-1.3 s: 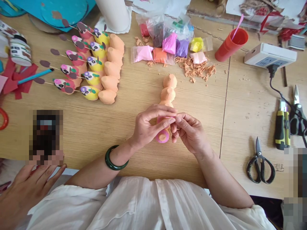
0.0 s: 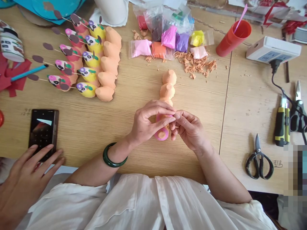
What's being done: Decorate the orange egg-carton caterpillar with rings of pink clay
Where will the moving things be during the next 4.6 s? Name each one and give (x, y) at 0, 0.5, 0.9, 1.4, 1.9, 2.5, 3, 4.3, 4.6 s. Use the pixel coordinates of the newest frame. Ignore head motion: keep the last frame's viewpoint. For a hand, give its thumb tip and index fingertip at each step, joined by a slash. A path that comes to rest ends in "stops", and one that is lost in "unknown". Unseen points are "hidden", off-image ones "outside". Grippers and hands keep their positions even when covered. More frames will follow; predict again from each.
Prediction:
small lump of pink clay: (174, 116) (183, 113) (180, 116) hidden hidden hidden hidden hidden hidden
left hand: (174, 120)/(180, 115) (164, 106)/(166, 104) (170, 115)/(178, 109) (173, 118)/(181, 108) (173, 118)/(178, 112) (172, 117)/(177, 115) (174, 117)/(174, 117) (172, 114)/(175, 112) (156, 103)/(157, 107)
right hand: (175, 113)/(173, 121) (182, 107)/(181, 112) (179, 111)/(177, 114) (175, 113)/(176, 120) (174, 113)/(175, 122) (174, 113)/(175, 123) (174, 112)/(175, 123) (173, 113)/(175, 120) (174, 108)/(175, 115)

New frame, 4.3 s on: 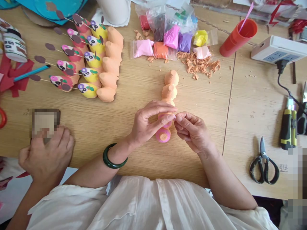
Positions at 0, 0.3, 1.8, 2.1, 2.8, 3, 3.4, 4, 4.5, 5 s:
orange egg-carton caterpillar: (167, 103) (167, 103) hidden hidden hidden (175, 103) (177, 105) (178, 106) (178, 105) (178, 100)
thin strip of pink clay: (174, 116) (175, 111) (185, 107) (181, 111) (173, 116) (172, 117) (172, 119) (172, 120) (173, 117) hidden
left hand: (174, 115)/(177, 113) (158, 104)/(158, 108) unknown
right hand: (175, 115)/(177, 122) (176, 109)/(177, 117) (182, 108)/(185, 113) (180, 110)/(182, 114) (176, 117)/(175, 121) (177, 119)/(174, 122) (177, 120)/(172, 121) (179, 120)/(172, 122) (179, 119)/(173, 122) (182, 110)/(178, 117)

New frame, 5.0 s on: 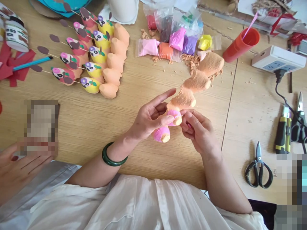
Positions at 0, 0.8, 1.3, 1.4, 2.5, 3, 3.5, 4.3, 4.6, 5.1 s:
orange egg-carton caterpillar: (184, 100) (186, 100) (181, 104) (180, 105) (179, 101) (176, 103) (173, 103) (185, 98) stops
left hand: (175, 115)/(177, 90) (175, 118)/(179, 97) (176, 119)/(178, 107) (176, 120)/(177, 108) (174, 120)/(176, 109) (176, 120)/(174, 112) (175, 119)/(170, 115) (170, 113)/(179, 99) (175, 117)/(177, 94) (175, 118)/(178, 95)
right hand: (185, 110)/(180, 117) (175, 121)/(176, 116) (168, 125)/(177, 125) (167, 126)/(176, 124) (168, 127)/(170, 112) (166, 128)/(172, 120) (163, 129)/(168, 113) (178, 118)/(176, 111) (177, 117)/(174, 110) (174, 120)/(174, 108)

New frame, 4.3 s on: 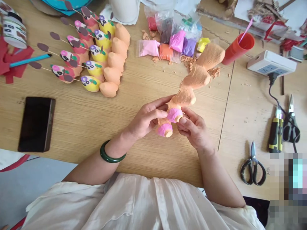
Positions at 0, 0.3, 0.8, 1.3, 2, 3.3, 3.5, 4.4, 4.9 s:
orange egg-carton caterpillar: (184, 98) (183, 97) (184, 98) (185, 100) (172, 103) (170, 103) (173, 102) (179, 98) (169, 103)
left hand: (170, 112)/(178, 98) (175, 116)/(176, 94) (175, 117)/(177, 95) (175, 116)/(177, 97) (174, 121)/(170, 114) (178, 121)/(185, 111) (173, 118)/(180, 116) (175, 122)/(180, 105) (174, 120)/(182, 102)
right hand: (177, 117)/(175, 111) (177, 116)/(173, 110) (174, 119)/(174, 107) (170, 123)/(174, 114) (162, 127)/(169, 114) (180, 124)/(178, 125) (184, 122)/(182, 124) (186, 120)/(183, 125) (179, 125)/(176, 125)

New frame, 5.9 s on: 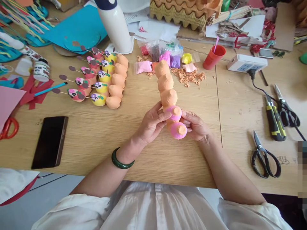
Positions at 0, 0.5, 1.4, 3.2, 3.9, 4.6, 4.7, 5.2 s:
orange egg-carton caterpillar: (169, 98) (172, 97) (169, 102) (168, 103) (170, 99) (169, 97) (169, 97) (176, 103)
left hand: (174, 112)/(173, 104) (179, 120)/(173, 101) (173, 115)/(174, 110) (174, 114)/(167, 98) (176, 118)/(168, 91) (173, 114)/(166, 89) (173, 115)/(167, 89) (173, 120)/(171, 91)
right hand: (181, 111)/(186, 120) (182, 113)/(187, 121) (181, 121)/(179, 125) (170, 116)/(175, 124) (177, 111)/(180, 120) (180, 112)/(184, 121) (180, 112)/(184, 122) (181, 123)/(181, 128)

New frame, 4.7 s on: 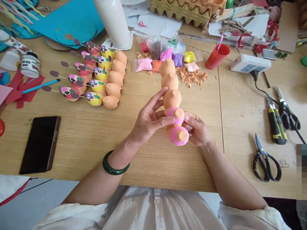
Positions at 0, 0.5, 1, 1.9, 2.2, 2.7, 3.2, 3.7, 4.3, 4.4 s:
orange egg-carton caterpillar: (172, 99) (179, 105) (179, 108) (167, 109) (165, 109) (167, 105) stops
small lump of pink clay: hidden hidden hidden hidden hidden hidden hidden (187, 110) (179, 115) (178, 116)
left hand: (176, 118)/(169, 90) (176, 124)/(174, 92) (173, 121)/(174, 94) (177, 122)/(166, 117) (176, 118)/(163, 119) (162, 107)/(161, 101) (164, 106)/(165, 103) (173, 115)/(176, 110) (178, 118)/(180, 112) (178, 118)/(179, 112)
right hand: (183, 115)/(186, 124) (184, 127)/(183, 131) (180, 131)/(181, 134) (173, 131)/(177, 135) (173, 128)/(177, 132) (170, 119)/(177, 128) (178, 116)/(176, 116) (187, 117)/(189, 104) (180, 113)/(182, 108) (179, 114)/(181, 108)

